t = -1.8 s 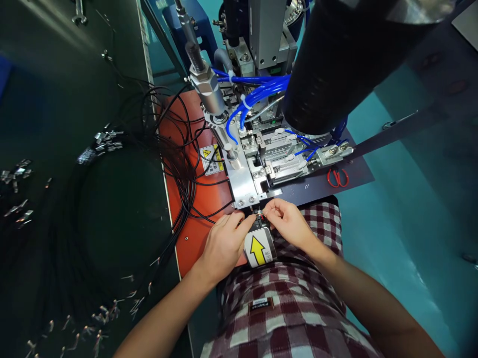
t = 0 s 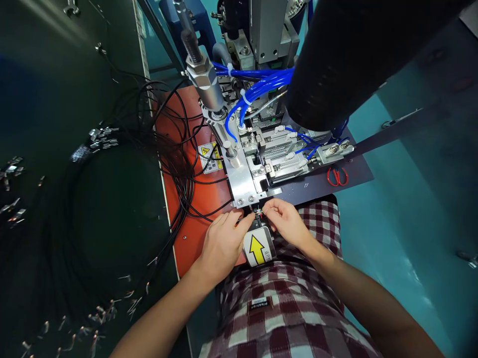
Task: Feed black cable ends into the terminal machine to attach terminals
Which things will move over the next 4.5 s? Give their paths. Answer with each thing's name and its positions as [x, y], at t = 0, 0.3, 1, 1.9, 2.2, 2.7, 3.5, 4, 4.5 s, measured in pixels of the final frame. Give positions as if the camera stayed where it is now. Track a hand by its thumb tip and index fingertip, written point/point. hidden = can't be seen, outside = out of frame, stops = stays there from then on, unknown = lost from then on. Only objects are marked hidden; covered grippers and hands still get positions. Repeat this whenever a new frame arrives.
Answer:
black cable with stripped end: [193, 214] [191, 214] [196, 212] [205, 208] [205, 209] [202, 210] [205, 222] [204, 234] [192, 212]
left hand: [243, 223]/[253, 214] [243, 223]/[253, 214] [243, 224]/[252, 215] [244, 227]/[253, 215] [245, 229]/[255, 216] [246, 227]/[256, 214] [246, 226]/[257, 215] [241, 228]/[252, 220] [218, 241]/[229, 223]
right hand: [265, 208]/[265, 213] [263, 208]/[262, 210] [268, 209]/[268, 213] [264, 210]/[266, 217] [262, 206]/[264, 214] [264, 203]/[265, 215] [272, 200]/[269, 212] [263, 205]/[265, 214] [263, 205]/[265, 215]

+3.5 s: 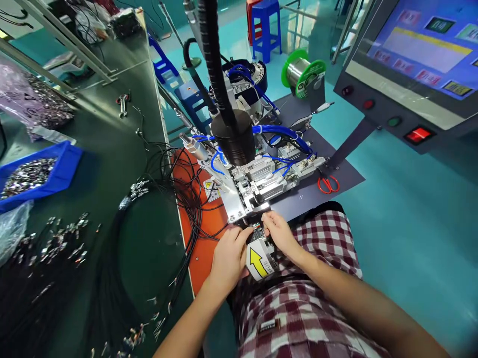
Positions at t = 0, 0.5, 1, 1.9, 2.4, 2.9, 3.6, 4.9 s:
black cable with stripped end: [202, 233] [202, 239] [197, 224] stops
black cable with stripped end: hidden hidden hidden hidden [192, 212] [188, 217] [183, 246] [184, 241]
left hand: [243, 240]/[253, 229] [239, 242]/[248, 234] [224, 258]/[231, 240] [222, 236]/[224, 220] [184, 250]/[189, 247] [180, 251]/[183, 251] [206, 276]/[225, 267] [238, 279]/[243, 273]
right hand: [262, 214]/[264, 225] [255, 219]/[260, 228] [254, 219]/[260, 228] [277, 217]/[279, 227] [281, 218]/[283, 227] [270, 232]/[276, 242] [248, 279]/[235, 275] [261, 260]/[258, 270]

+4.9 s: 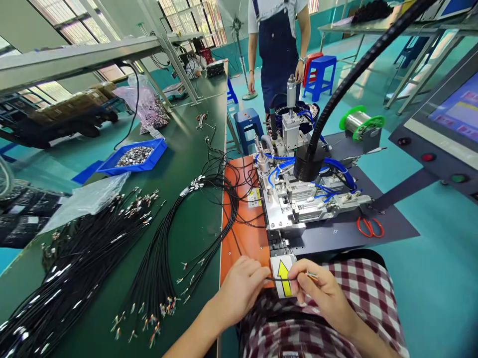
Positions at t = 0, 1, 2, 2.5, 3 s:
left hand: [269, 282]/[272, 280] [287, 261]/[287, 265] [282, 253]/[284, 249] [283, 250]/[280, 254] [283, 250]/[280, 256]
right hand: [297, 270]/[290, 279] [290, 255]/[293, 267] [286, 250]/[289, 258] [286, 251]/[286, 257] [284, 247]/[286, 253]

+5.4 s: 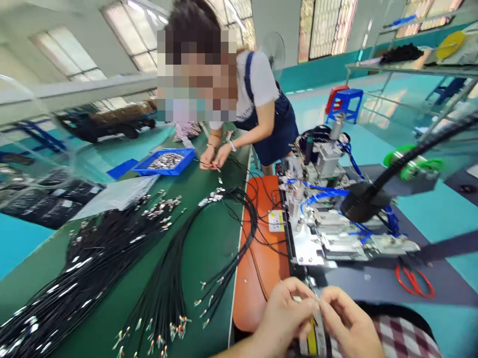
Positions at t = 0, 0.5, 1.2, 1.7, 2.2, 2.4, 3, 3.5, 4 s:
black cable with stripped end: [251, 253] [256, 248] [258, 249] stops
left hand: [320, 301]/[312, 300] [311, 293]/[307, 297] [314, 298]/[309, 299] [310, 292]/[306, 298] stops
right hand: [316, 299]/[319, 313] [321, 293]/[321, 302] [317, 296]/[318, 306] [314, 298]/[316, 309] [313, 297]/[317, 308] [314, 297]/[316, 308] [316, 291]/[318, 298] [312, 295]/[314, 301] [313, 295]/[316, 305]

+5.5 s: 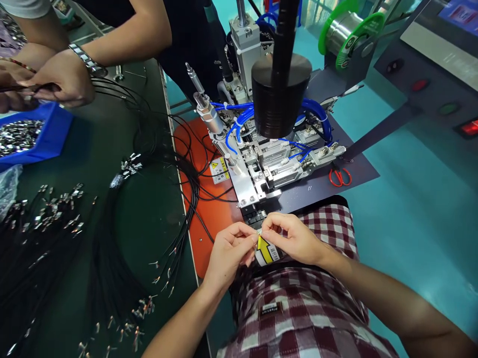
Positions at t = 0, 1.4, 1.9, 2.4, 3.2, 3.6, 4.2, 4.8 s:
left hand: [258, 234]/[255, 238] [260, 229]/[259, 231] [254, 224]/[260, 219] [249, 225]/[259, 214] stops
right hand: [263, 232]/[266, 239] [264, 225]/[268, 233] [267, 210]/[271, 216] [265, 209]/[269, 214] stops

